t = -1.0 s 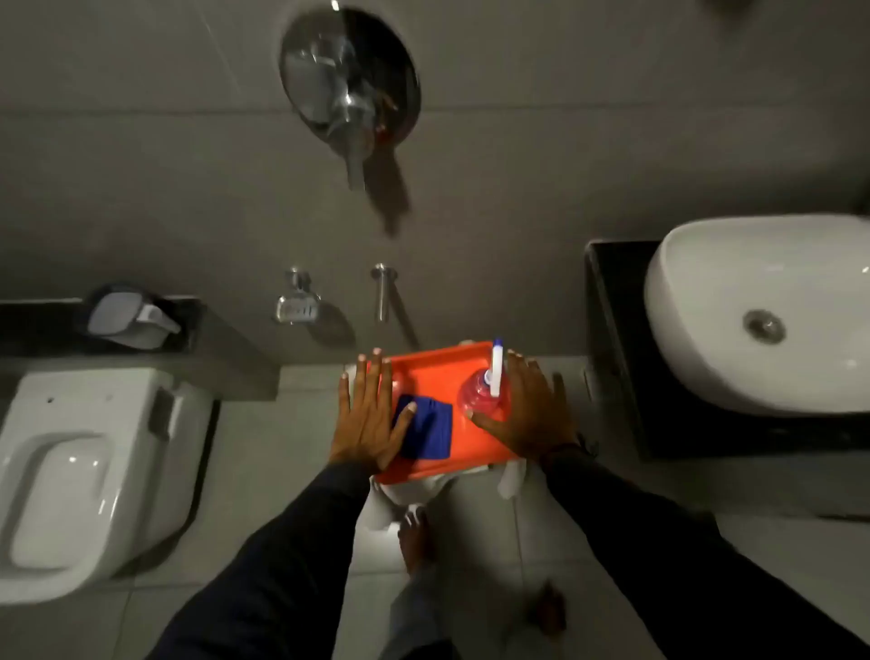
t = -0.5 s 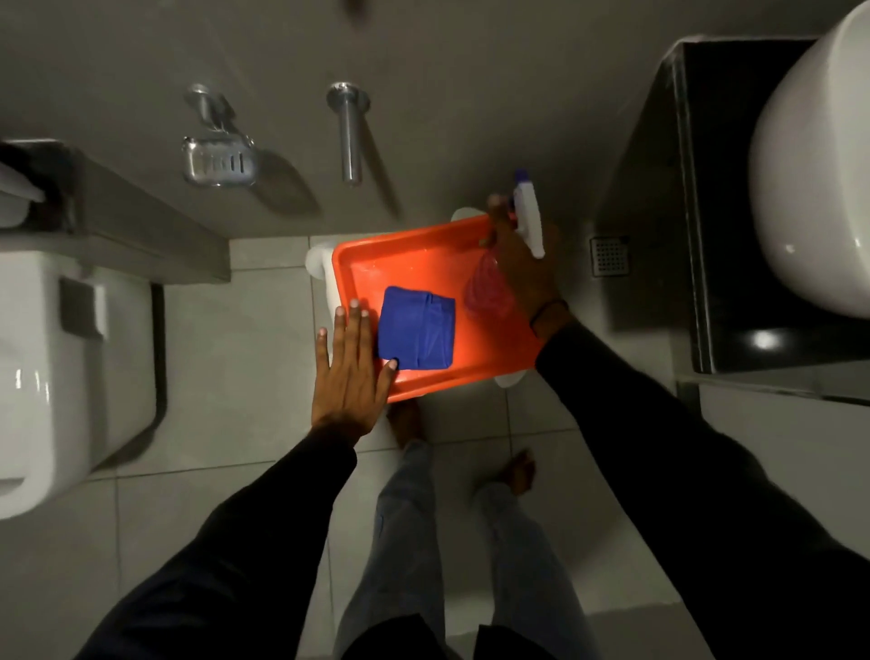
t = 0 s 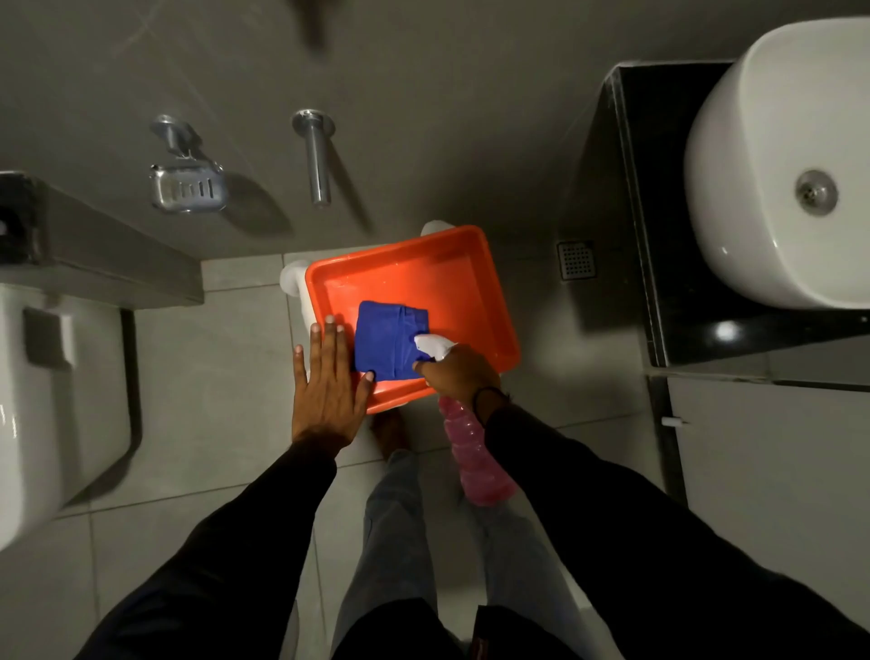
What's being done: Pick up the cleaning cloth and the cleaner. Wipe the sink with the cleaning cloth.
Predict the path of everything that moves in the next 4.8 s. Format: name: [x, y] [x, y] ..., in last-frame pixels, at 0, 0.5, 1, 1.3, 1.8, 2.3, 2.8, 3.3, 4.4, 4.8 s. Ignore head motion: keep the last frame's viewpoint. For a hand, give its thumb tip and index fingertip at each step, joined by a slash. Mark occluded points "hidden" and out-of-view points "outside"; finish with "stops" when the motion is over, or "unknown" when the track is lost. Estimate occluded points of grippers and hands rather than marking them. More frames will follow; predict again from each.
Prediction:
pink spray bottle: [466, 435] [482, 369] [476, 294] stops
blue cleaning cloth: [390, 340] [390, 340] [390, 340] [396, 342] [399, 351] [606, 393] [697, 342] [702, 343] outside [764, 341]
left hand: [369, 373]/[337, 329] [372, 369]/[339, 326] [381, 347]/[362, 307] [382, 340]/[364, 312] [383, 357]/[381, 347] [613, 415]/[611, 404] [678, 344]/[678, 341] [798, 213]/[770, 179] [814, 217]/[775, 173] [746, 242]/[705, 195]
right hand: [412, 367]/[421, 353] [455, 287]/[457, 279] [477, 270]/[491, 260] [434, 362]/[455, 365] [413, 358]/[431, 370] [656, 407]/[667, 412] [751, 357]/[763, 350] [695, 400]/[700, 344] outside [787, 385]/[772, 330]

